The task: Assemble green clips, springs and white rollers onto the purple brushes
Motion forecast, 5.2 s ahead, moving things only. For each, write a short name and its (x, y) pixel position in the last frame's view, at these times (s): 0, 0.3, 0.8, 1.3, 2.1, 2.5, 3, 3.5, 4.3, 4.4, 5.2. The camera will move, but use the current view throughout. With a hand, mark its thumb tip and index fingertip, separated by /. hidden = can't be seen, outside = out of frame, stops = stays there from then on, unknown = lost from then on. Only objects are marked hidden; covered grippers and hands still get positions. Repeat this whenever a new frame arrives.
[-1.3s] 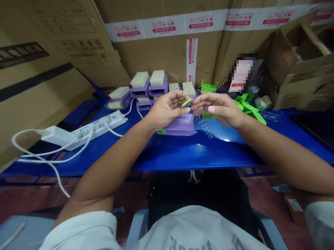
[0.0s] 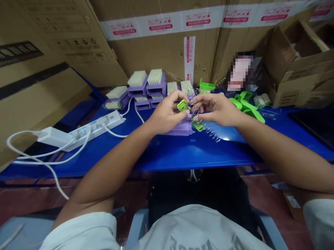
left hand: (186, 114)/(186, 105) (190, 120)/(188, 108) (191, 118)/(186, 107) (191, 118)/(184, 106) (187, 118)/(181, 104) (188, 117)/(184, 106) (189, 115)/(187, 107) (188, 119)/(181, 109) (193, 111)/(183, 102) (191, 109)/(183, 105) (188, 111)/(184, 103)
right hand: (191, 122)/(188, 107) (190, 123)/(199, 112) (193, 122)/(193, 114) (193, 123)/(190, 116) (193, 122)/(192, 107) (194, 121)/(189, 106) (195, 121)/(188, 106) (195, 122)/(188, 110) (192, 119)/(195, 104) (192, 119)/(194, 105) (192, 120)/(192, 105)

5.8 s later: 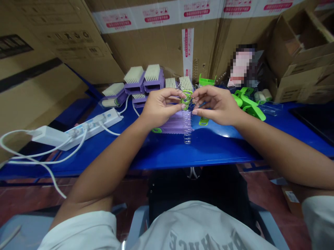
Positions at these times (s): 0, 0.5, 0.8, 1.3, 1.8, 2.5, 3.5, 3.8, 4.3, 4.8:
left hand: (187, 108)/(183, 101) (188, 106)/(181, 102) (187, 105)/(181, 100) (187, 109)/(185, 101) (192, 113)/(186, 100) (191, 106)/(186, 103) (190, 108)/(185, 103) (189, 109)/(187, 98) (187, 107)/(190, 101) (190, 112)/(188, 94)
right hand: (190, 117)/(189, 101) (190, 117)/(192, 101) (191, 117)/(193, 102) (191, 116)/(194, 99) (191, 117)/(194, 99) (191, 117)/(193, 99) (193, 112)/(184, 99) (194, 109)/(181, 99) (192, 110)/(182, 101) (191, 109)/(185, 100)

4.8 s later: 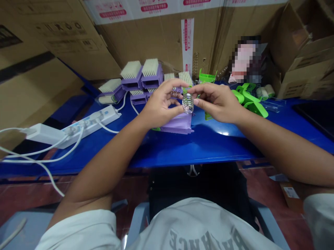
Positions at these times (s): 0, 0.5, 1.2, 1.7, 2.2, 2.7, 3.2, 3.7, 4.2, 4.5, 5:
left hand: (189, 109)/(188, 90) (190, 113)/(183, 99) (190, 116)/(188, 103) (190, 109)/(186, 103) (189, 117)/(189, 100) (190, 118)/(185, 97) (190, 118)/(188, 93) (193, 117)/(186, 100) (193, 115)/(188, 103) (191, 113)/(190, 96) (192, 128)/(192, 92)
right hand: (191, 105)/(185, 96) (191, 107)/(187, 96) (193, 108)/(186, 98) (193, 108)/(187, 97) (194, 110)/(186, 97) (194, 109)/(186, 97) (193, 107)/(188, 95) (191, 108)/(185, 98) (191, 107)/(188, 103) (190, 109)/(187, 102) (189, 109)/(186, 100)

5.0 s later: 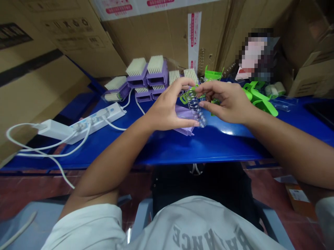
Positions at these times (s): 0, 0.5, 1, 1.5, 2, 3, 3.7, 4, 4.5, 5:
tangled metal springs with green clips: (194, 102) (197, 98) (195, 97) (196, 100) (197, 101) (194, 104) (196, 97) (196, 96) (197, 94) (194, 88)
left hand: (198, 126)/(199, 89) (191, 85)/(193, 86) (194, 104)/(193, 88) (197, 108)/(196, 93) (199, 104)/(197, 96) (197, 121)/(183, 105) (200, 109)/(188, 97) (195, 107)/(188, 89) (196, 101)/(189, 95) (188, 97)/(181, 83)
right hand: (195, 107)/(193, 97) (204, 100)/(193, 94) (196, 104)/(191, 92) (193, 109)/(195, 100) (196, 105)/(197, 107) (192, 104)/(197, 106) (193, 99)/(201, 102) (198, 101)/(198, 101) (197, 100)/(198, 93) (206, 89)/(206, 80)

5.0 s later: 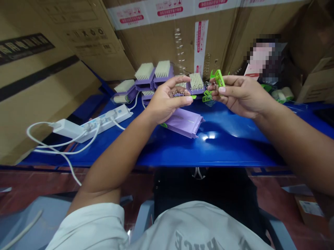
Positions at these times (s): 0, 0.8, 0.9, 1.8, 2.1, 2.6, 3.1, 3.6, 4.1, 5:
tangled metal springs with green clips: (200, 92) (202, 101) (203, 100) (204, 102) (205, 104) (202, 107) (202, 105) (204, 105) (204, 104) (207, 105)
left hand: (194, 101)/(187, 87) (201, 109)/(194, 95) (202, 108)/(195, 95) (201, 108)/(195, 101) (207, 111)/(201, 106) (205, 102)/(199, 105) (203, 100)/(201, 102) (206, 115)/(203, 102) (205, 110)/(202, 100) (202, 113)/(204, 102)
right hand: (212, 93)/(212, 84) (215, 104)/(206, 94) (211, 110)/(204, 105) (206, 118)/(202, 107) (200, 116)/(201, 115) (201, 117)/(199, 111) (198, 116)/(203, 108) (201, 119)/(203, 112) (198, 111)/(206, 116) (202, 100)/(208, 114)

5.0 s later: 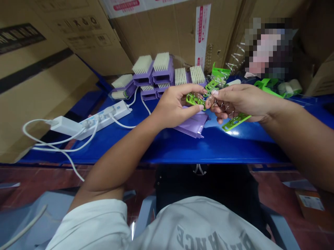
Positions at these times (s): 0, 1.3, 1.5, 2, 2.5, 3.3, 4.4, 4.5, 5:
tangled metal springs with green clips: (210, 99) (215, 108) (211, 108) (207, 100) (205, 100) (203, 98) (203, 101) (203, 101) (207, 107)
left hand: (203, 108)/(206, 96) (199, 112)/(210, 107) (206, 117)/(210, 92) (213, 110)/(208, 89) (209, 114)/(206, 93) (199, 101)/(202, 98) (202, 108)/(200, 105) (202, 112)/(199, 107) (209, 114)/(200, 110)
right hand: (204, 94)/(210, 109) (201, 97)/(212, 111) (205, 102)/(211, 112) (204, 104)/(209, 107) (206, 100)/(212, 112) (199, 105)/(206, 106) (202, 108)/(204, 103) (204, 108)/(204, 104) (208, 109)/(206, 104)

